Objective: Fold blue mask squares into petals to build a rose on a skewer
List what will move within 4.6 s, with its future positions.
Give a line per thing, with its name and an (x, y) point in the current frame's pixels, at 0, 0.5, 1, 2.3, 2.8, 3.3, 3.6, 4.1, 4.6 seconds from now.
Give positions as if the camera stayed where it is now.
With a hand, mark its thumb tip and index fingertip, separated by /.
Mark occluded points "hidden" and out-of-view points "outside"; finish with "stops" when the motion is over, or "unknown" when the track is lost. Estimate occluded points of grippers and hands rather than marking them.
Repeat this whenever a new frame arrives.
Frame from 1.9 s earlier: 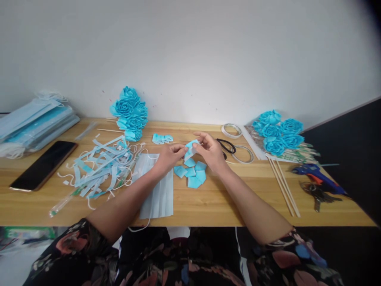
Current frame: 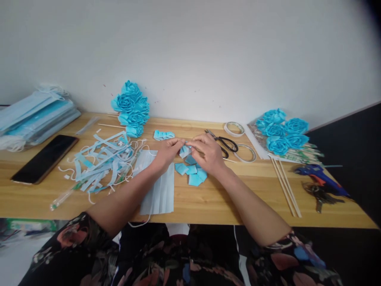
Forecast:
blue and white mask fabric square: (186, 150) (188, 144) (187, 144) (187, 147) (188, 147) (191, 142) stops
left hand: (187, 140)/(180, 150) (184, 137)/(178, 149) (184, 138)/(179, 150) (185, 138)/(176, 150) (185, 139)/(177, 151) (183, 135)/(183, 148) (186, 136)/(184, 148) (186, 139)/(184, 149) (192, 146)/(187, 146)
right hand: (193, 148)/(184, 145) (197, 138)/(193, 145) (194, 141)/(193, 148) (188, 148)/(190, 153) (187, 149)/(191, 153) (193, 143)/(195, 148) (191, 146)/(195, 151) stops

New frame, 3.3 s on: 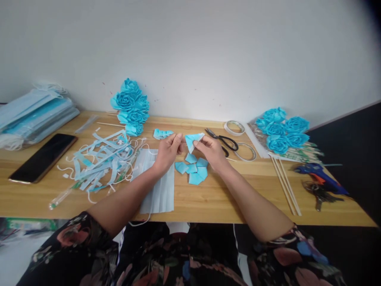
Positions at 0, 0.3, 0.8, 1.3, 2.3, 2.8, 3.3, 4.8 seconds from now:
blue and white mask fabric square: (192, 141) (190, 143) (190, 142) (190, 142) (192, 148) (190, 148) (189, 146) (186, 140)
left hand: (183, 133)/(183, 147) (186, 135)/(185, 147) (186, 137)/(185, 147) (193, 145)/(187, 145) (193, 147)/(190, 149) (190, 144)/(188, 147) (191, 141)/(186, 145) (189, 139)/(185, 143)
right hand: (193, 142)/(196, 147) (191, 145)/(195, 150) (192, 144)/(194, 149) (191, 145)/(196, 151) (193, 143)/(192, 142) (196, 142)/(188, 142) (197, 143)/(185, 140) (191, 144)/(190, 145)

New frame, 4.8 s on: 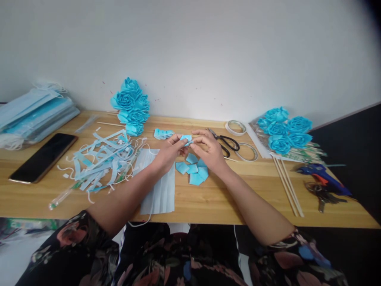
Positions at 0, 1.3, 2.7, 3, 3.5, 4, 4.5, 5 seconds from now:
right hand: (192, 144)/(191, 145) (190, 145)/(190, 146) (191, 146)/(192, 135) (192, 145)/(189, 142) (193, 143)/(189, 141) (193, 144)/(189, 141) (201, 138)/(196, 132) (193, 144)/(191, 133)

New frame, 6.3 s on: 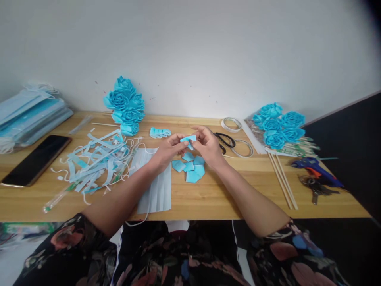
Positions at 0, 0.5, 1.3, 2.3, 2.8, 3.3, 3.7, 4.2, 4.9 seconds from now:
blue and white mask fabric square: (189, 141) (196, 132) (191, 137) (185, 142) (183, 142) (183, 145) (184, 150) (183, 141) (178, 134)
left hand: (191, 142)/(188, 139) (181, 131)/(182, 134) (187, 137)/(183, 138) (184, 140)/(181, 147) (181, 141)/(176, 146) (183, 141)/(178, 147) (187, 147)/(179, 153) (182, 140)/(177, 148) (176, 133)/(178, 137)
right hand: (192, 140)/(192, 128) (199, 131)/(200, 120) (194, 136)/(193, 125) (191, 140)/(187, 130) (194, 135)/(189, 130) (188, 144)/(185, 137) (192, 139)/(189, 139) (190, 138)/(189, 129) (184, 148)/(179, 132)

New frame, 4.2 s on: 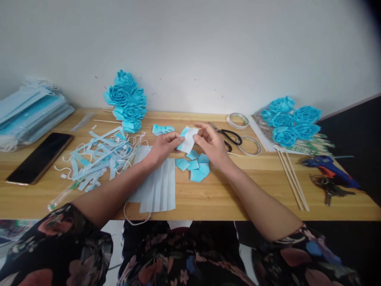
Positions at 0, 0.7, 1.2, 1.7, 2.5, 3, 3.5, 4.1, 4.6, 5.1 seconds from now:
blue and white mask fabric square: (188, 139) (182, 131) (185, 130) (186, 131) (190, 138) (189, 143) (188, 146) (188, 147) (186, 144) (188, 143)
left hand: (186, 138)/(181, 146) (180, 130)/(182, 134) (184, 134)/(184, 138) (186, 136)/(186, 143) (187, 138)/(182, 145) (188, 141)/(185, 146) (187, 139)/(184, 147) (189, 137)/(183, 148) (185, 136)/(180, 145) (186, 136)/(182, 144)
right hand: (195, 135)/(194, 126) (188, 146)/(183, 129) (190, 141)/(187, 141) (192, 137)/(194, 133) (188, 144)/(187, 135) (191, 139)/(191, 132) (192, 142)/(189, 140) (195, 145)/(187, 142) (193, 142)/(189, 129) (191, 139)/(187, 131)

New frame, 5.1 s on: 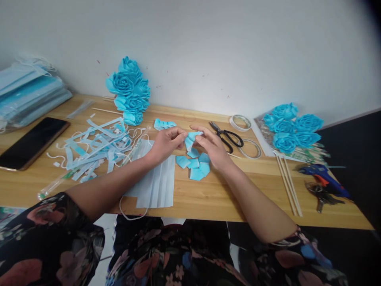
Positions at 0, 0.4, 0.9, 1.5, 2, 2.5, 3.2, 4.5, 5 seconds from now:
right hand: (195, 136)/(191, 128) (193, 140)/(188, 135) (193, 139)/(188, 131) (192, 141)/(189, 131) (194, 136)/(194, 139) (193, 138)/(194, 138) (195, 137)/(193, 135) stops

